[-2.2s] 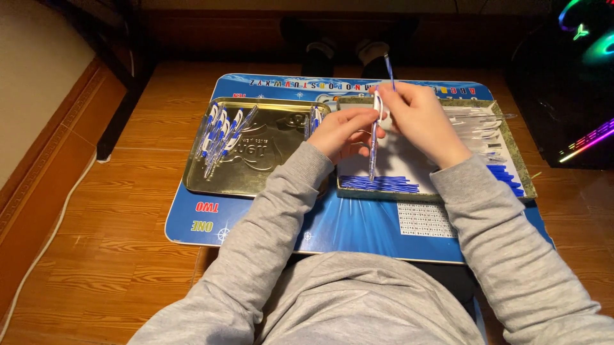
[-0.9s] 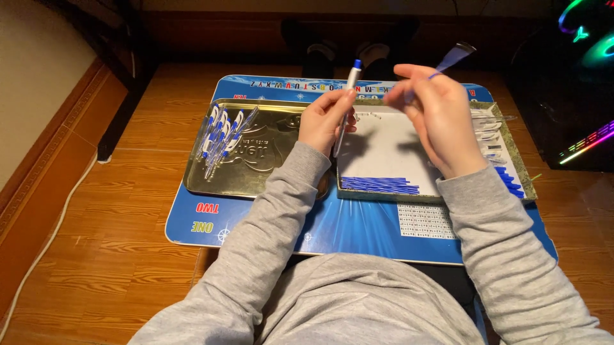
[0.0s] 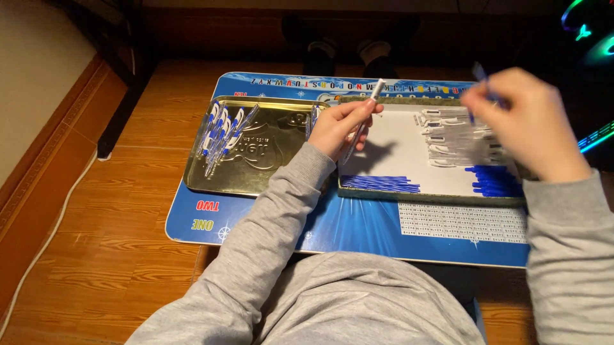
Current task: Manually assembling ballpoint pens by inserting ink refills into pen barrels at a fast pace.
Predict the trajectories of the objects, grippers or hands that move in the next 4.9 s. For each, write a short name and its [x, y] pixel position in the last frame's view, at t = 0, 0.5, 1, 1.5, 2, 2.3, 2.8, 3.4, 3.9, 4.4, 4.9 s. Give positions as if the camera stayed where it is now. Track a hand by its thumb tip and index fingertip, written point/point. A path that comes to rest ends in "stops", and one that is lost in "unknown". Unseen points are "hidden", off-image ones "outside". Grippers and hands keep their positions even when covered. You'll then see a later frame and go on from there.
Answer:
clear pen barrel with white clip: [363, 121] [365, 126] [360, 120] [369, 139] [381, 126] [424, 105] [477, 41] [446, 75] [385, 128] [384, 131] [416, 69]
thin blue ink refill: [485, 86] [499, 158] [502, 158] [399, 154] [423, 146] [480, 97] [540, 27] [460, 66] hidden hidden hidden
thin blue ink refill: hidden hidden hidden hidden hidden [408, 108] [410, 95] [407, 93] [383, 74] [382, 73] [389, 71]
blue pen push button: [472, 117] [480, 171] [481, 173] hidden hidden hidden hidden hidden hidden hidden hidden
left hand: [370, 105]/[382, 110] [368, 106]/[385, 114] [359, 101]/[377, 104] [367, 109]/[365, 90] [354, 98]/[355, 100] [370, 112]/[374, 117] [381, 124]/[390, 123] [379, 119]/[389, 119] [365, 101]/[375, 103] [362, 100]/[374, 104] [372, 105]/[389, 115]
right hand: [471, 103]/[476, 97] [490, 172]/[499, 166] [485, 172]/[490, 165] [389, 165]/[379, 138] [399, 145]/[398, 127] [437, 105]/[431, 99] [507, 27]/[502, 22] [434, 65]/[422, 62] [367, 118]/[375, 130] [366, 115]/[374, 132] [391, 65]/[383, 65]

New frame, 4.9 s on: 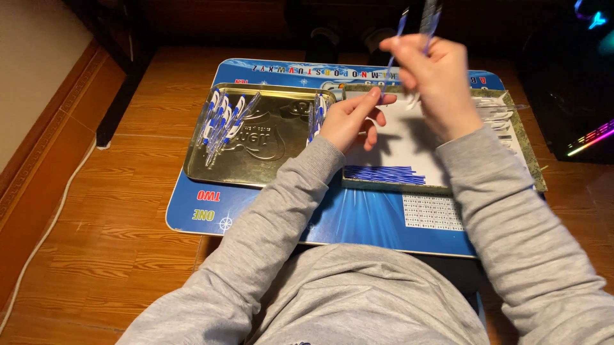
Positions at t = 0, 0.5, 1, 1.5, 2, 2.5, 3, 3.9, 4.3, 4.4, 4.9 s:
clear pen barrel with white clip: [423, 50] [454, 60] [389, 102] [440, 87] [493, 72] [477, 106] [474, 107] [468, 108] [468, 105] [468, 105] hidden
thin blue ink refill: hidden hidden hidden hidden [497, 80] [491, 100] [494, 108] [502, 90] [483, 90] [478, 91] [450, 109]
thin blue ink refill: [393, 53] [420, 74] [392, 111] [400, 148] hidden hidden hidden hidden hidden hidden hidden
left hand: [374, 89]/[392, 100] [398, 129]/[406, 127] [357, 86]/[363, 104] [361, 86]/[371, 103] [398, 153]/[388, 163] [398, 150]/[388, 160] [398, 149]/[389, 157] [318, 113]/[302, 100] [320, 119]/[306, 110] [315, 115]/[306, 112] [319, 102]/[309, 84]
right hand: [397, 45]/[387, 46] [424, 63]/[417, 68] [390, 122]/[392, 118] [396, 156]/[385, 151] [486, 83]/[500, 67] [485, 110]/[488, 103] [490, 118]/[493, 107] [477, 110]/[494, 92] [453, 102]/[463, 93] [448, 103]/[456, 95] [421, 120]/[420, 116]

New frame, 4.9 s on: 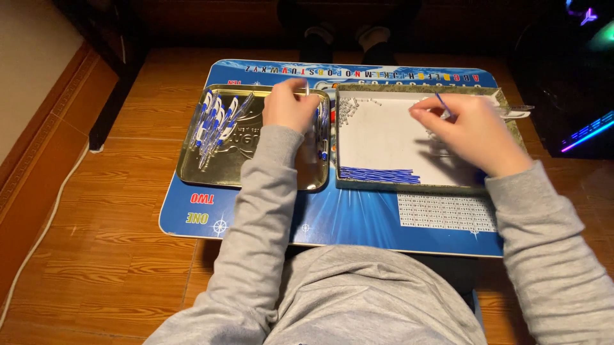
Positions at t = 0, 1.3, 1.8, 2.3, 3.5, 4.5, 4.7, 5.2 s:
thin blue ink refill: [444, 106] hidden hidden outside [386, 96] [418, 78] [434, 75] [445, 48]
clear pen with white clip: [315, 115] [325, 75] [326, 76] [336, 81] [352, 89] [359, 97] [356, 96] [369, 107]
blue pen push button: hidden [325, 31] [326, 33] [342, 37] [341, 40] [359, 48] [366, 48] [400, 65]
left hand: [312, 102]/[303, 83] [325, 67]/[334, 61] [325, 69]/[335, 63] [333, 72]/[345, 76] [352, 75]/[351, 75] [362, 91]/[365, 85] [360, 91]/[360, 84] [375, 108]/[377, 99]

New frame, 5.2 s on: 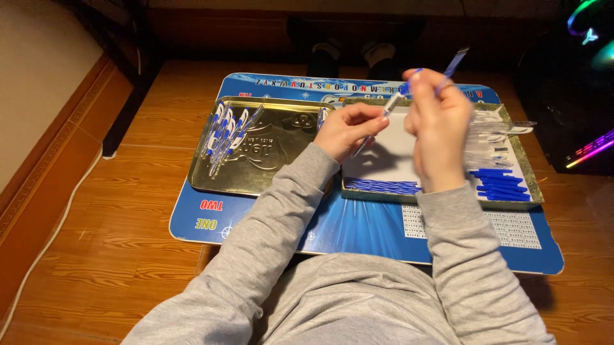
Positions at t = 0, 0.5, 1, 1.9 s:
thin blue ink refill: [449, 72] [487, 145] [500, 166] [425, 129]
blue pen push button: [407, 86] [471, 146] [489, 177] hidden
left hand: [382, 125]/[384, 116] [369, 113]/[380, 111] [369, 111]/[382, 107] [363, 113]/[360, 92]
right hand: [417, 80]/[409, 78] [477, 154]/[480, 139] [497, 182]/[499, 177] [404, 142]/[397, 108]

